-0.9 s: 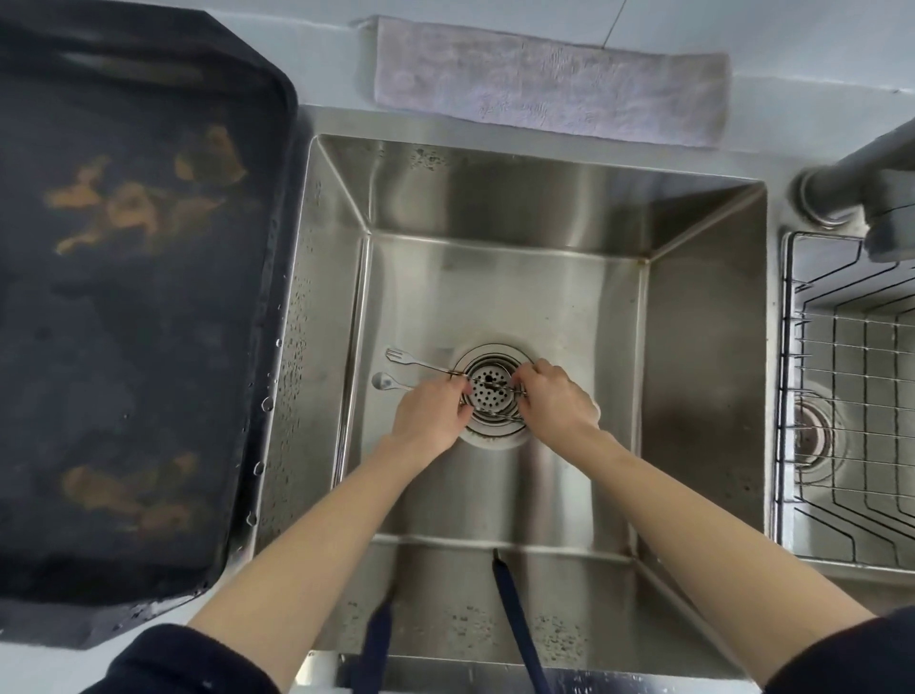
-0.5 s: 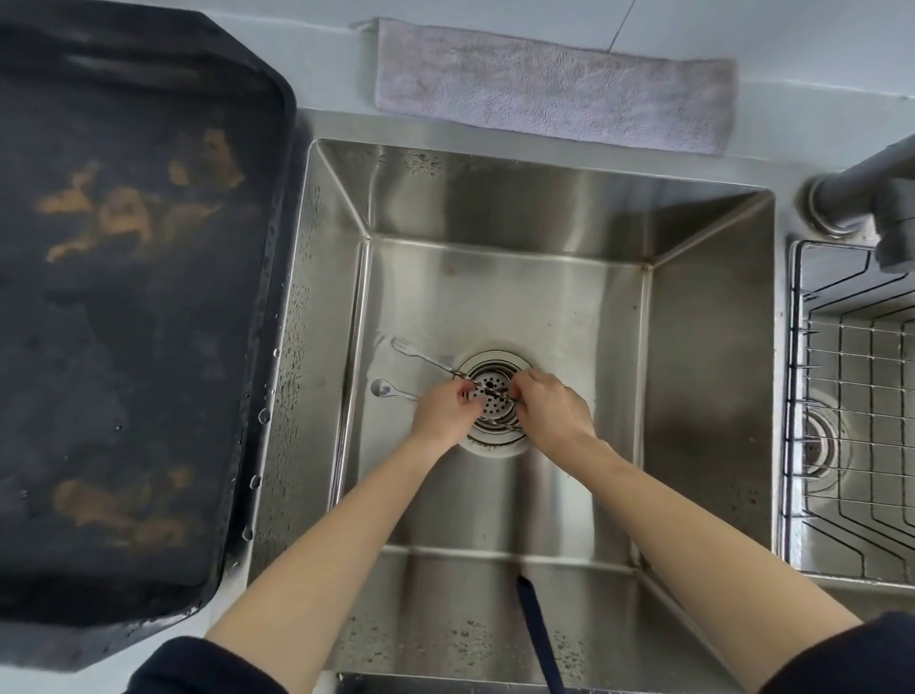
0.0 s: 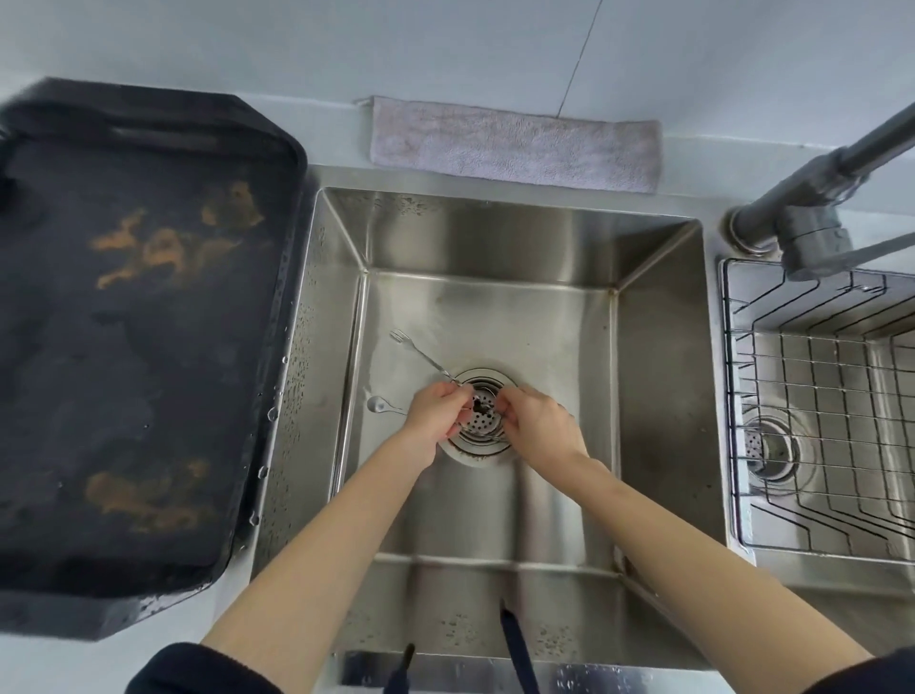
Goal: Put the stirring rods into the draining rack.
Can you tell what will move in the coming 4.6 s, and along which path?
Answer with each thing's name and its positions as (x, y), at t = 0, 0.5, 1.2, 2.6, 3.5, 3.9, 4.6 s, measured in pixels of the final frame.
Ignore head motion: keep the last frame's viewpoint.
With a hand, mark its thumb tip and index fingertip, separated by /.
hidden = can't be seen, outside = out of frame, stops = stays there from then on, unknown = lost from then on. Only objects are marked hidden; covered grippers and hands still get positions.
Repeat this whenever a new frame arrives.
twisted metal stirring rod with fork and spoon ends: (483, 399) (518, 352) (668, 348) (807, 391) (783, 394) (816, 397) (831, 401)
left hand: (472, 386)/(477, 390) (509, 336)/(510, 348) (704, 368)/(730, 399) (850, 405)/(883, 419) (815, 396)/(842, 412) (876, 421)/(841, 402) (759, 442)/(738, 391)
right hand: (514, 412)/(500, 401) (554, 383)/(545, 371) (809, 420)/(775, 400) outside/(890, 398) (885, 400)/(862, 390) outside/(888, 388) (858, 460)/(830, 406)

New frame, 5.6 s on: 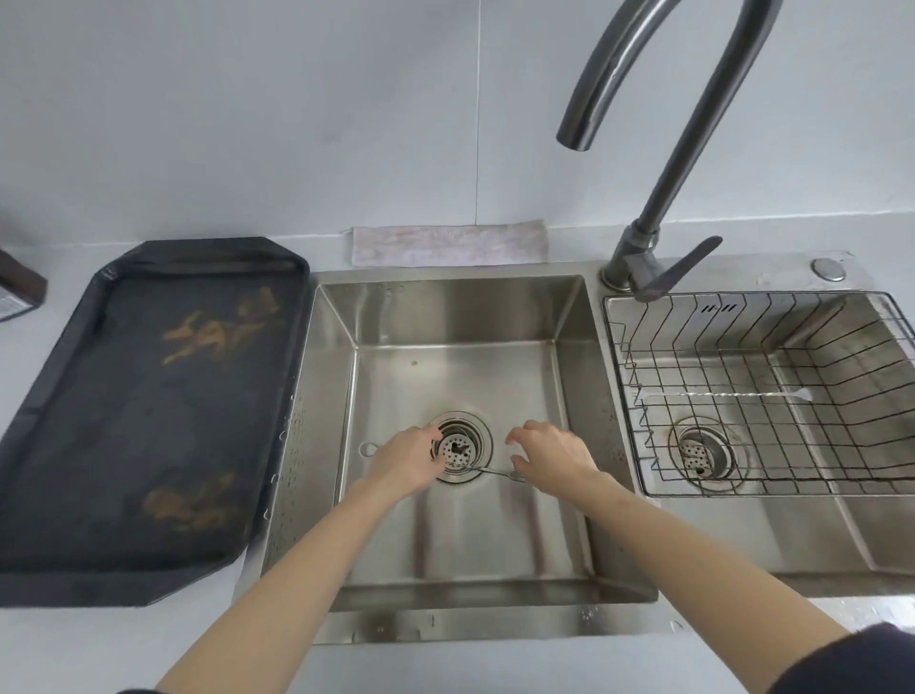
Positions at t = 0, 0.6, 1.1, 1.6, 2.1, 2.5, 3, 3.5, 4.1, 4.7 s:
twisted metal stirring rod with fork and spoon ends: (453, 465) (449, 463) (450, 466) (449, 455) (461, 427) (494, 422) (617, 423) (762, 420) (751, 423) (721, 432)
left hand: (439, 452)/(438, 433) (436, 456)/(438, 439) (439, 452)/(442, 450) (444, 440)/(449, 441) (453, 417)/(459, 413) (459, 410)/(464, 400) (579, 404)/(578, 396) (702, 403)/(693, 397) (693, 408)/(686, 411) (650, 418)/(655, 422)
right hand: (516, 451)/(508, 436) (501, 458)/(497, 456) (490, 460)/(488, 457) (492, 450)/(486, 448) (508, 422)/(506, 418) (561, 423)/(553, 419) (709, 429)/(699, 426) (856, 414)/(841, 412) (831, 407)/(813, 409) (803, 417)/(786, 420)

